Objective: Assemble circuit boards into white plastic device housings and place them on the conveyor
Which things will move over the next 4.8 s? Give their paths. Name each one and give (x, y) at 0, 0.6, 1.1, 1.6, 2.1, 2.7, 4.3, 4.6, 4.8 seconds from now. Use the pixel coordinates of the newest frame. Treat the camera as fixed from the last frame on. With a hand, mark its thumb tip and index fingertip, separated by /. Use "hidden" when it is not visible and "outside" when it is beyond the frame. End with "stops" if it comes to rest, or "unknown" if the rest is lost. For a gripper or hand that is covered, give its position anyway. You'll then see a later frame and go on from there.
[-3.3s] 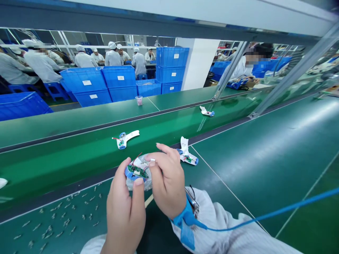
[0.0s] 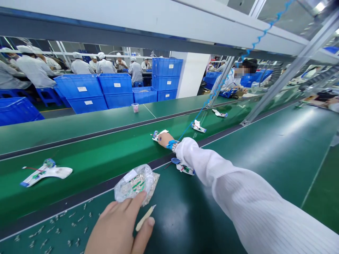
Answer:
white housing with circuit board and blue ends: (159, 135) (135, 201) (118, 219) hidden hidden hidden (149, 179) (167, 130) (172, 129)
white housing with circuit board and blue ends: (48, 173) (48, 173) (48, 173) (48, 173) (48, 173) (48, 173) (48, 173) (48, 173) (129, 147)
left hand: (144, 213)/(147, 195) (130, 198)/(129, 178) (120, 195)/(112, 179) (130, 196)/(123, 177) (119, 205)/(117, 180) (124, 213)/(123, 185) (157, 214)/(144, 178) (162, 233)/(158, 196) (159, 233)/(156, 198)
right hand: (156, 141)/(158, 139) (169, 196)/(169, 205) (138, 188)/(128, 184) (136, 174)/(125, 184) (133, 199)/(143, 218) (138, 201)/(157, 218) (157, 150)/(158, 154) (157, 135)/(160, 132) (143, 146)/(145, 142)

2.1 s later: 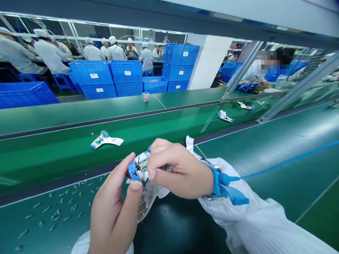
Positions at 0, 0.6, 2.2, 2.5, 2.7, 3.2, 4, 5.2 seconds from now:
white housing with circuit board and blue ends: (145, 182) (153, 187) (170, 149) (179, 117) (185, 116) stops
white housing with circuit board and blue ends: (106, 140) (106, 140) (106, 140) (106, 140) (144, 127) (141, 144) (176, 214) (147, 180)
left hand: (137, 173)/(132, 155) (142, 179)/(138, 159) (166, 188)/(155, 159) (169, 204)/(165, 176) (166, 203)/(164, 177) (116, 157)/(114, 150) (152, 185)/(161, 168) (141, 171)/(132, 167)
right hand: (150, 169)/(158, 185) (153, 172)/(171, 185) (167, 136)/(167, 140) (166, 124)/(169, 122) (151, 133)/(153, 130) (158, 151)/(150, 142) (196, 211)/(163, 201) (155, 166)/(151, 176)

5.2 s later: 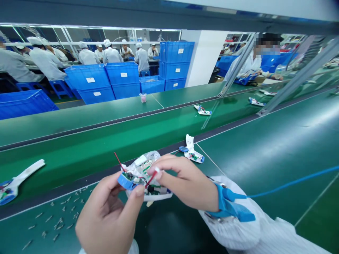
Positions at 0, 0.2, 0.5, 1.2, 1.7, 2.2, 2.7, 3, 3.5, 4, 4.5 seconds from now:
white housing with circuit board and blue ends: (147, 183) (143, 183) (148, 177) (152, 200) (151, 200) (150, 194) (152, 203) (151, 204) (155, 209) (161, 126) (162, 120)
white housing with circuit board and blue ends: (16, 185) (16, 185) (16, 185) (16, 185) (16, 185) (16, 185) (16, 185) (16, 185) (16, 185) (16, 185) (102, 156)
left hand: (138, 177)/(129, 173) (138, 177)/(129, 172) (150, 179)/(146, 175) (138, 186)/(138, 165) (138, 188)/(141, 167) (142, 189)/(144, 168) (158, 204)/(145, 175) (155, 203)/(145, 179) (161, 205)/(148, 179) (166, 203)/(162, 174) (158, 213)/(161, 181)
right hand: (153, 171)/(150, 180) (145, 171)/(149, 188) (153, 157)/(149, 168) (152, 183)/(169, 198) (154, 183)/(178, 197) (154, 182)/(175, 193) (157, 199)/(179, 201) (159, 198)/(180, 205) (160, 201)/(183, 203) (163, 124)/(167, 128) (116, 152)/(115, 147)

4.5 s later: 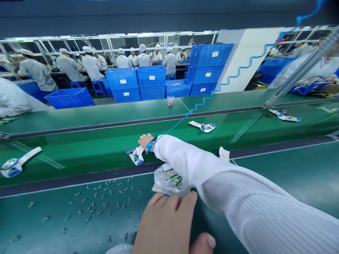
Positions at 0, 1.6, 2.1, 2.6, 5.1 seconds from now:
white housing with circuit board and blue ends: (137, 154) (201, 197) (214, 214) (189, 222) (188, 239)
right hand: (140, 150)/(140, 145) outside unknown

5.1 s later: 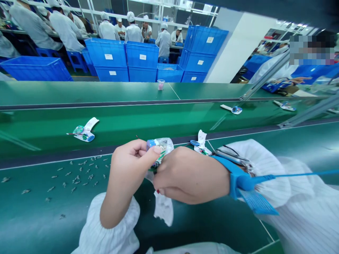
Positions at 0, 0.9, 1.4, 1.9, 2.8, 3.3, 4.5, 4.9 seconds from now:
white housing with circuit board and blue ends: (160, 176) (186, 164) (193, 168) (194, 170) (186, 172) (187, 172) (206, 107) (206, 107)
white housing with circuit board and blue ends: (86, 131) (86, 131) (86, 131) (86, 131) (86, 131) (86, 131) (153, 124) (161, 122)
left hand: (156, 146)/(146, 161) (164, 167)/(167, 152) unknown

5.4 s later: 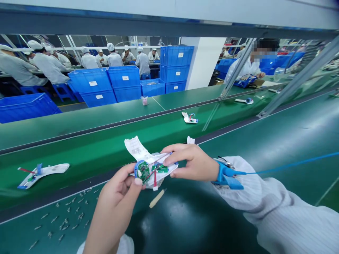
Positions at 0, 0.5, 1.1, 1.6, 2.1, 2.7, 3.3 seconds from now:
white housing with circuit board and blue ends: (151, 167) (152, 183) (148, 182) (141, 176) (143, 175) (145, 175) (155, 179)
left hand: (140, 172)/(141, 165) (151, 183)/(141, 167) (146, 175)/(136, 165) (142, 171)/(131, 161) (141, 171)/(128, 159) (144, 173)/(133, 160) (155, 180)/(146, 160)
right hand: (168, 174)/(162, 166) (163, 163)/(158, 162) (153, 159)/(146, 156) (145, 172)/(144, 180) (151, 166)/(151, 172) (154, 166)/(154, 174) (158, 170)/(163, 184)

